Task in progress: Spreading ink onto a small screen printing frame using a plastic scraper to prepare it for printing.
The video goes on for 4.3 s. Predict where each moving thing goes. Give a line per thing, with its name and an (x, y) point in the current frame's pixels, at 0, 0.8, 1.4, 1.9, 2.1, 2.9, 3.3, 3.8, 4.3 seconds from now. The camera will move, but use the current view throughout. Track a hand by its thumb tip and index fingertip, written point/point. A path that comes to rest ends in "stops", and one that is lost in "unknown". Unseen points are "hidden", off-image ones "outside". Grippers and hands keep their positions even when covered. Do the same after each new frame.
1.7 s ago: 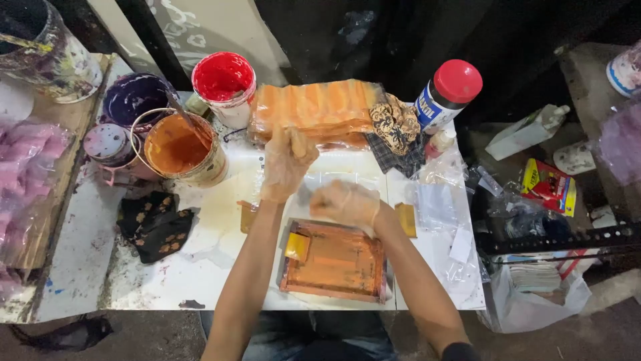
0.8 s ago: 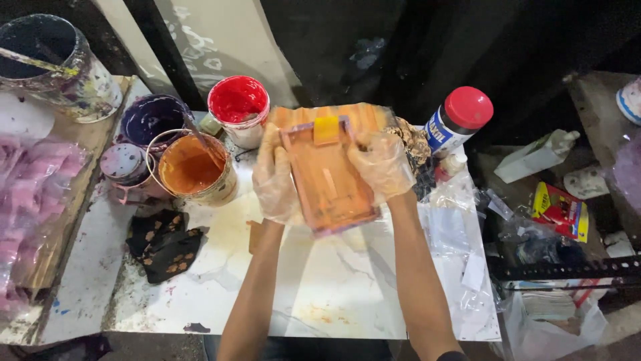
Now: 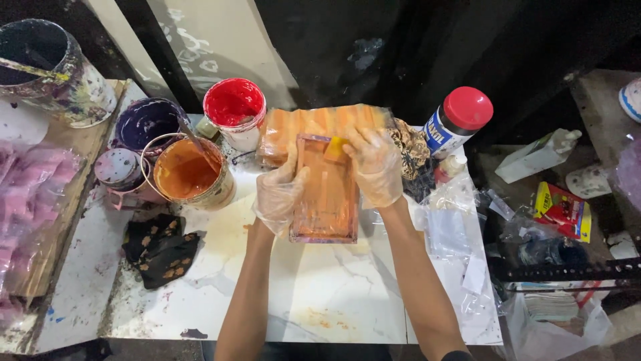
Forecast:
small wooden screen printing frame: (325, 190) (355, 162) (286, 215) (275, 223) (275, 218) stops
yellow plastic scraper: (337, 149) (399, 114) (299, 162) (283, 176) (281, 173) (278, 174) (277, 176) (276, 178) (269, 225)
left hand: (310, 171)/(297, 150) (335, 137)/(324, 105) (271, 197)/(261, 172) (257, 195)/(246, 175) (253, 194)/(243, 174) (250, 200)/(246, 188) (250, 206)/(246, 201) (246, 204)/(244, 215) (243, 215)/(243, 215)
right hand: (345, 143)/(346, 135) (405, 124)/(407, 115) (301, 166)/(306, 149) (289, 177)/(294, 168) (284, 174)/(288, 166) (282, 176)/(287, 169) (283, 176)/(287, 169) (277, 180)/(281, 184) (279, 237)/(277, 237)

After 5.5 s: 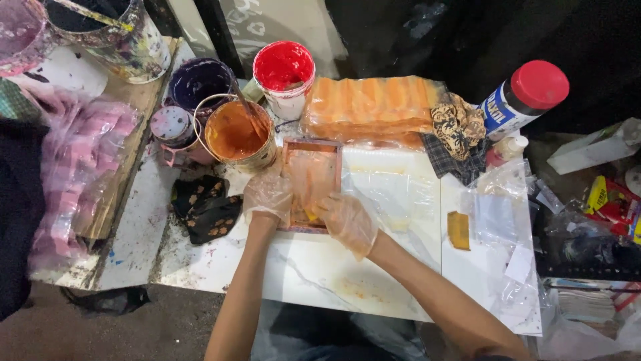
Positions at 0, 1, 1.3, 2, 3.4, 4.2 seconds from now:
yellow plastic scraper: (312, 214) (310, 166) (301, 213) (295, 163) (305, 191) (301, 188)
left hand: (280, 186)/(280, 184) (282, 183)/(283, 175) (282, 179)/(284, 171) (286, 173)/(284, 169) (288, 177)/(296, 148) (286, 171)/(289, 158)
right hand: (316, 218)/(324, 222) (309, 176)/(309, 179) (313, 212)/(311, 218) (297, 165)/(297, 167) (316, 198)/(310, 202) (306, 191)/(303, 194)

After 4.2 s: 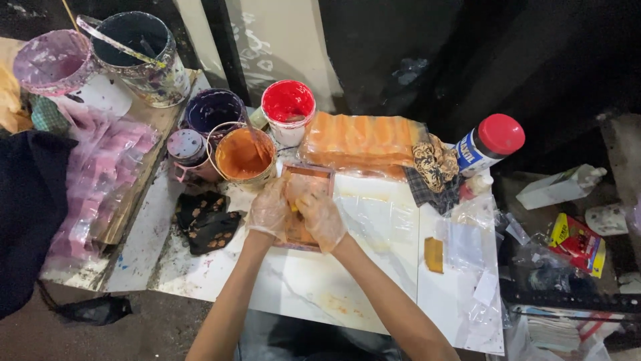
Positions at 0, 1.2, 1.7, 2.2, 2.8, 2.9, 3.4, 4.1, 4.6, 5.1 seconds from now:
yellow plastic scraper: (296, 205) (296, 211) (294, 204) (304, 194) (294, 222) (294, 214) (290, 195) (310, 180) (293, 223) (292, 208)
left hand: (284, 189)/(288, 177) (282, 187)/(287, 178) (286, 189)/(286, 179) (286, 188)/(289, 179) (290, 190)/(288, 171) (287, 189)/(286, 174) (284, 185)/(277, 165) (284, 190)/(283, 173) stops
right hand: (301, 208)/(298, 210) (299, 213)/(298, 217) (300, 204)/(298, 205) (304, 194)/(305, 196) (301, 228)/(300, 232) (297, 217)/(302, 223) (294, 193)/(293, 197) (310, 184)/(312, 186) (303, 227)/(302, 232) (303, 214)/(298, 213)

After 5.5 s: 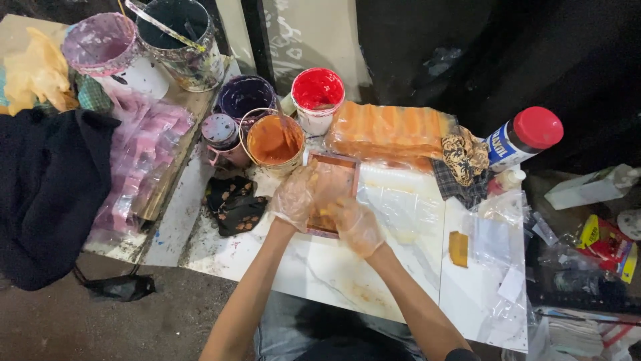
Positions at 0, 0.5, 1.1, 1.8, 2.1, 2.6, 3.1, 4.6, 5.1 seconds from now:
small wooden screen printing frame: (330, 196) (328, 194) (330, 195) (330, 194) (330, 196) (329, 196) (331, 197) (342, 202) (380, 156)
yellow plastic scraper: (327, 211) (324, 200) (320, 177) (327, 164) (326, 199) (336, 168) (343, 159) (354, 160) (400, 114)
left hand: (319, 177)/(319, 165) (312, 176)/(315, 162) (315, 173)/(314, 162) (318, 174)/(319, 162) (314, 173)/(314, 164) (309, 176)/(311, 169) (306, 169)/(309, 161) (318, 190)/(309, 199) (353, 146)/(343, 148)
right hand: (334, 212)/(331, 216) (333, 213)/(330, 206) (320, 178)/(322, 180) (333, 165)/(335, 170) (331, 206)/(329, 207) (344, 170)/(339, 170) (358, 156)/(359, 147) (381, 162)/(378, 164) (425, 148)/(414, 154)

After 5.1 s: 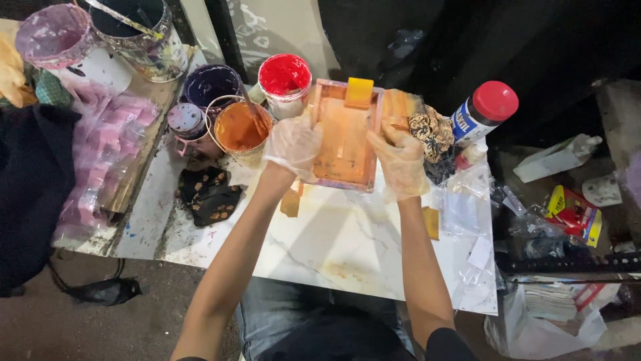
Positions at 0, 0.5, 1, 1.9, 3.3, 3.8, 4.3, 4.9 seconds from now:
small wooden screen printing frame: (344, 136) (331, 177) stops
yellow plastic scraper: (359, 93) (341, 141) (341, 148) (339, 146) (325, 181) (324, 192) (336, 164) (326, 197)
left hand: (317, 127)/(309, 131) (316, 166)/(306, 153) (312, 172)/(303, 171) (310, 175)/(303, 182) (309, 172)/(300, 179) (309, 172)/(302, 178) (309, 172)/(301, 175) (316, 184)/(312, 147)
right hand: (385, 125)/(375, 132) (351, 172)/(355, 184) (349, 180)/(354, 186) (355, 154)/(358, 145) (329, 179)/(330, 183) (331, 197)/(329, 203) (335, 165)/(337, 166) (327, 203)/(327, 204)

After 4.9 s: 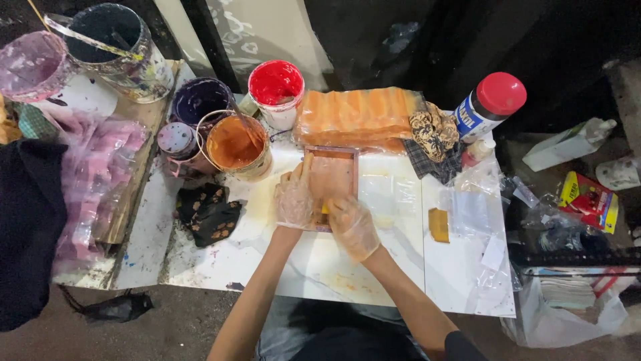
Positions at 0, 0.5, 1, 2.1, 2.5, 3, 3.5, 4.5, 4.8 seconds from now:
yellow plastic scraper: (327, 207) (327, 186) (323, 199) (325, 211) (324, 182) (325, 200) (336, 179) (325, 197) (318, 162)
left hand: (316, 193)/(309, 155) (307, 177)/(314, 145) (301, 174)/(306, 141) (302, 170)/(311, 148) (313, 171)/(311, 149) (309, 169)/(309, 149) (306, 170)/(312, 154) (312, 166)/(304, 143) (314, 169)/(306, 145)
right hand: (329, 213)/(328, 214) (328, 190)/(330, 190) (332, 201)/(330, 205) (330, 216)/(329, 219) (327, 185)/(326, 187) (330, 201)/(328, 207) (334, 183)/(335, 181) (325, 200)/(328, 201) (321, 164)/(322, 167)

